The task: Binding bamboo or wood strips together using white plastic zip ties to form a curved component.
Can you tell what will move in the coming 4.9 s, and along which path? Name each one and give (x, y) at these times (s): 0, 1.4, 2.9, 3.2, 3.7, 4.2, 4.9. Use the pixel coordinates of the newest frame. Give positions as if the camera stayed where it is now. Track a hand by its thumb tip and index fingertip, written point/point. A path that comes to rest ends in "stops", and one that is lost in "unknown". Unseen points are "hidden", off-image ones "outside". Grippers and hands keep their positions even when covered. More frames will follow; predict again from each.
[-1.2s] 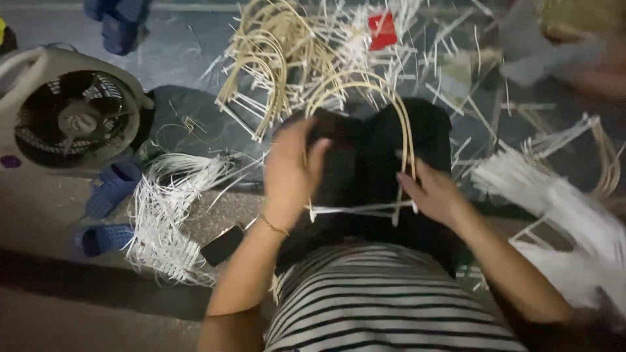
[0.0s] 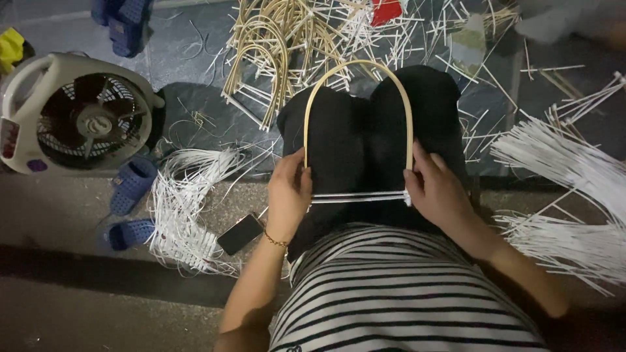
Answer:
pair of curved bamboo arches with white crossbars: (359, 132) (360, 128) (338, 137) (357, 133) (360, 133) (402, 103) (350, 129)
white plastic tie strip: hidden hidden hidden hidden hidden (461, 103) (370, 85)
left hand: (306, 170)/(303, 149) (306, 167)/(302, 147) (306, 146)/(295, 129) (321, 138)/(308, 113) (315, 137)/(308, 106) (424, 159)/(452, 128) (324, 146)/(326, 131)
right hand: (405, 174)/(415, 139) (406, 173)/(420, 134) (444, 156)/(465, 136) (489, 201)/(491, 194) (548, 183)/(552, 184) (500, 120)/(494, 119) (412, 105)/(425, 87)

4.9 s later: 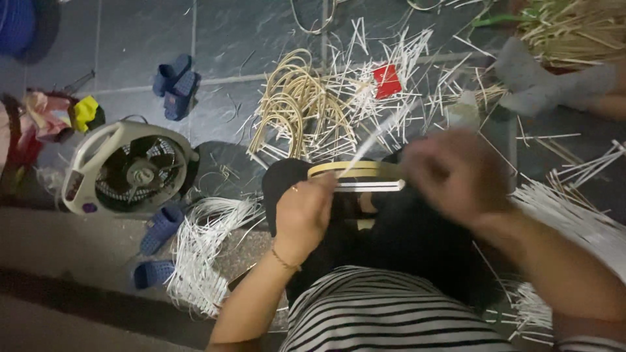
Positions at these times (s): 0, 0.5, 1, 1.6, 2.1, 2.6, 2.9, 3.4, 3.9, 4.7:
pair of curved bamboo arches with white crossbars: (356, 175) (360, 175) (360, 184) (354, 191) (354, 193) (355, 190) (358, 188) (357, 191) (362, 201) (359, 196)
white plastic tie strip: (372, 140) (428, 141) (432, 160) (382, 169) (385, 159) (400, 150) (414, 132) (390, 130) (370, 146) (400, 132)
left hand: (333, 189)/(335, 176) (342, 190)/(334, 157) (337, 192)/(339, 179) (303, 183)/(314, 190) (304, 185)/(305, 204) (304, 184)/(313, 194) (338, 206)/(338, 180) (295, 144)/(335, 146) (290, 156)/(363, 166) (317, 162)/(340, 164)
right hand: (404, 157)/(414, 142) (420, 148)/(421, 143) (424, 171)/(424, 167) (397, 185)/(392, 188) (395, 187)/(396, 192) (399, 176)/(395, 180) (421, 153)/(405, 145) (399, 142)/(381, 145) (397, 146)/(361, 155) (411, 139)/(391, 157)

